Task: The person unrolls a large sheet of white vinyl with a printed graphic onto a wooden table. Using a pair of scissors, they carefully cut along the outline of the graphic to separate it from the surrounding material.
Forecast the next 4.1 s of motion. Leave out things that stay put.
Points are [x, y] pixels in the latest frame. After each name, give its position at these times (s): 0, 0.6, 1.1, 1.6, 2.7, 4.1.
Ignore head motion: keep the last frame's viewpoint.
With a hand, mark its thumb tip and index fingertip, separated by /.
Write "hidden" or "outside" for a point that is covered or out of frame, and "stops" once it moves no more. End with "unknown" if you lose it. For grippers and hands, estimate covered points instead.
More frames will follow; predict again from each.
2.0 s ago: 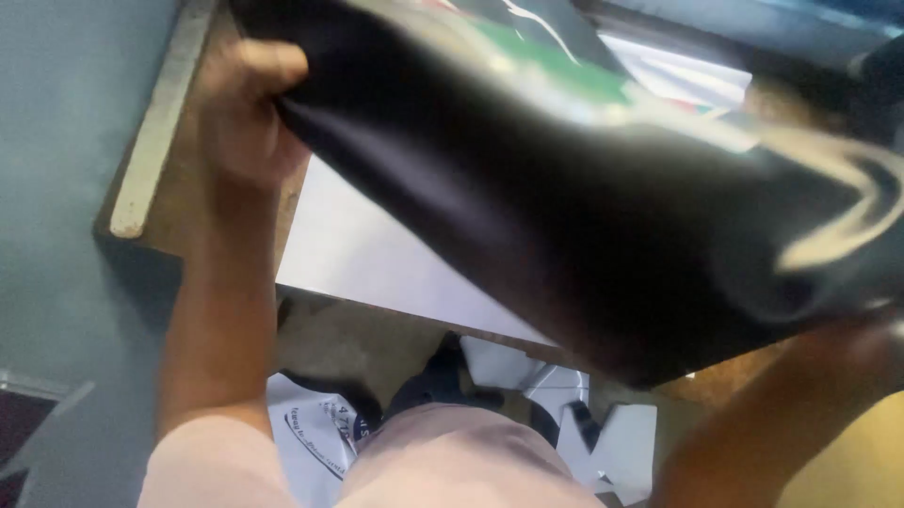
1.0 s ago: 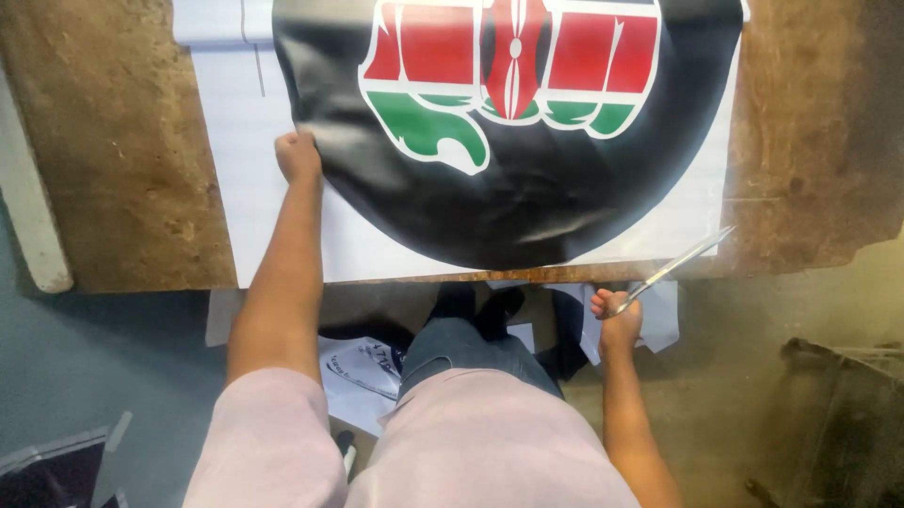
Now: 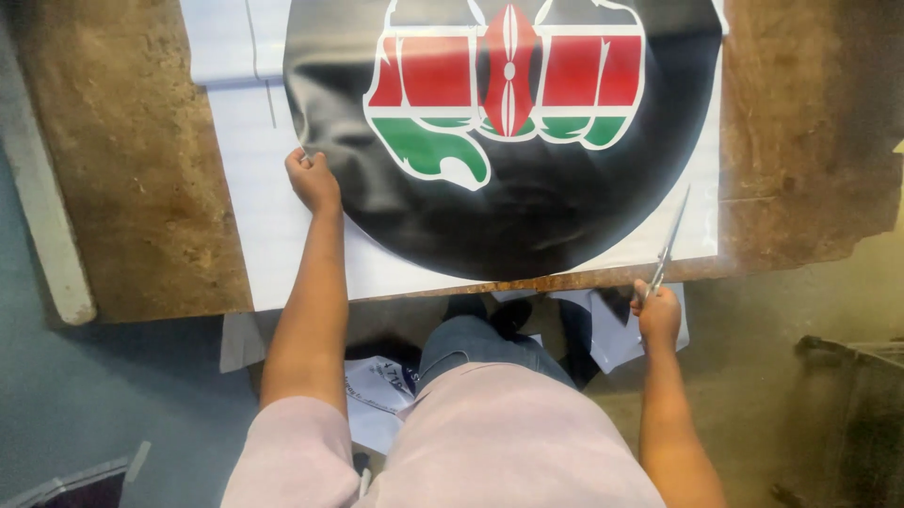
round black vinyl sheet with fist graphic: [508, 73] [554, 89] [601, 82] [625, 91] [633, 76] [540, 180]
large metal scissors: [664, 257] [701, 276] [741, 230] [761, 206] [768, 205] [574, 352]
left hand: [320, 157]/[303, 151] [499, 109]/[500, 64] [632, 148]/[640, 119] [686, 150]/[695, 124] [550, 117]/[545, 98] [504, 282]/[500, 280]
right hand: [636, 283]/[638, 295] [673, 294]/[672, 310] [717, 256]/[722, 262] [748, 240]/[752, 244] [755, 241]/[763, 247] [581, 396]/[580, 403]

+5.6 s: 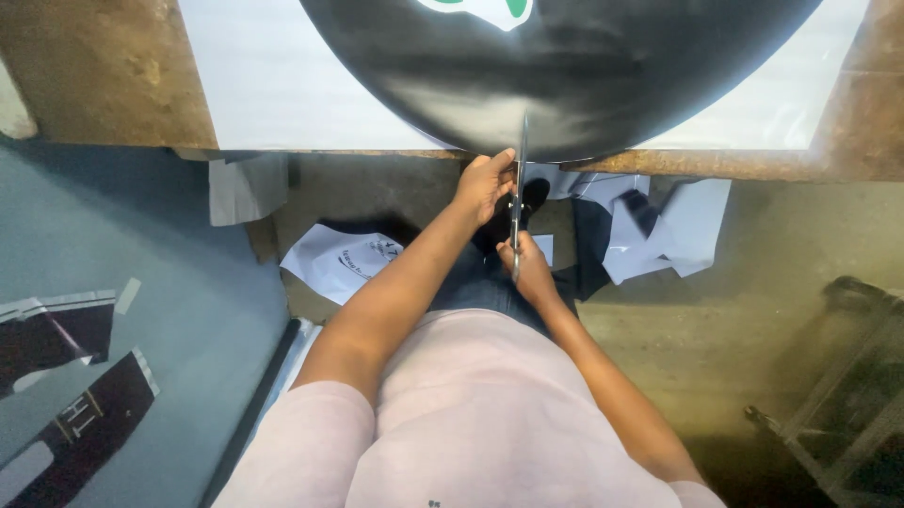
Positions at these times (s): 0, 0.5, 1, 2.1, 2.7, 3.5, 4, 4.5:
round black vinyl sheet with fist graphic: [551, 42] [551, 49] [553, 49] [545, 55] [519, 49] [515, 33] [513, 29] [505, 19]
large metal scissors: [517, 206] [517, 204] [518, 201] [520, 203] [519, 196] [520, 189] [520, 191] [545, 262]
left hand: [519, 150]/[510, 157] [520, 151]/[512, 159] [521, 150]/[515, 159] [510, 154]/[512, 170] [514, 136]/[524, 142] [519, 139]/[525, 143] [520, 135]/[524, 141] [523, 118]/[518, 128]
right hand: [497, 243]/[502, 249] [493, 235]/[503, 247] [492, 231]/[502, 249] [502, 234]/[504, 248] [506, 240]/[505, 254] [523, 235]/[498, 252] [521, 238]/[497, 253] [519, 315]/[537, 318]

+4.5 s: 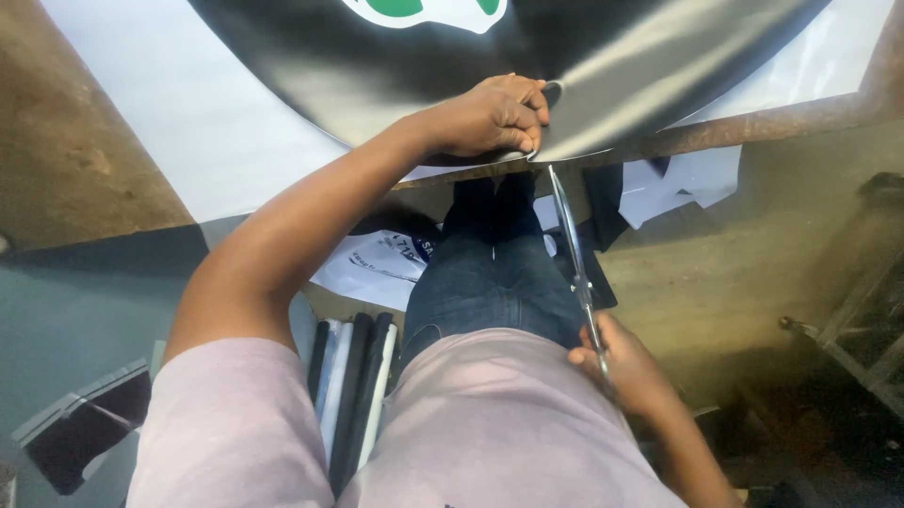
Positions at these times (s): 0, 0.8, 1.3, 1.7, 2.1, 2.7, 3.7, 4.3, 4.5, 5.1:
round black vinyl sheet with fist graphic: [494, 35] [453, 52] outside outside outside outside outside outside outside outside
large metal scissors: [582, 285] [597, 242] [577, 235] [550, 243] [564, 243] [559, 232] [572, 221] [629, 250] [600, 274] [655, 216]
left hand: [536, 145]/[531, 156] [562, 169]/[561, 175] [599, 169]/[591, 162] [599, 165]/[590, 167] [597, 168]/[589, 171] [590, 169]/[588, 175] [584, 161]/[575, 168] [580, 175]/[587, 173] [553, 196]/[575, 171] [451, 191]/[446, 185]
right hand: [565, 350]/[582, 343] [562, 288]/[584, 286] [541, 278]/[559, 282] [507, 277]/[523, 282] [516, 273]/[529, 282] [517, 262]/[551, 273] [547, 257]/[570, 273] [582, 269]/[579, 278] [564, 284]/[556, 289] [598, 233]/[600, 230]

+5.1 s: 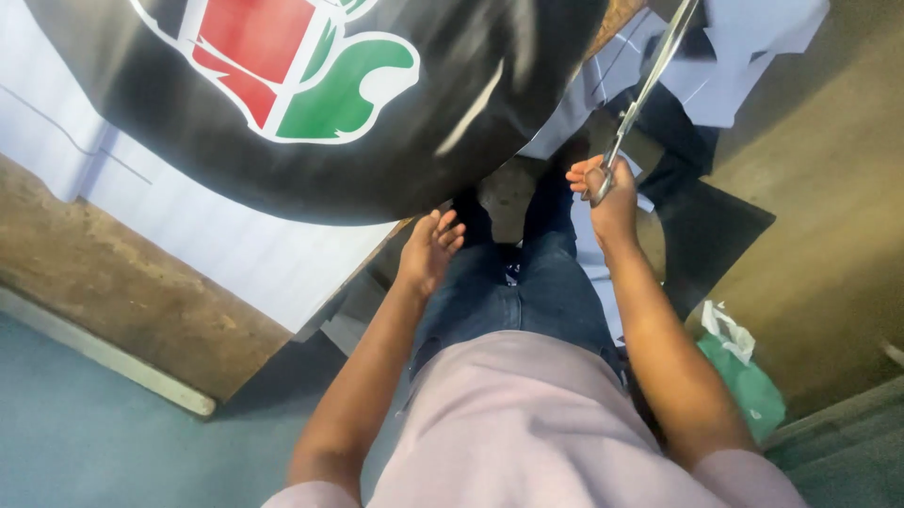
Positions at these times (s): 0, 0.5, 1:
round black vinyl sheet with fist graphic: [304, 49] outside outside
large metal scissors: [630, 116] [622, 61] outside
left hand: [438, 214]/[440, 212] [410, 212]/[414, 222] [353, 237]/[353, 251]
right hand: [586, 168]/[588, 163] [577, 110]/[577, 110] outside

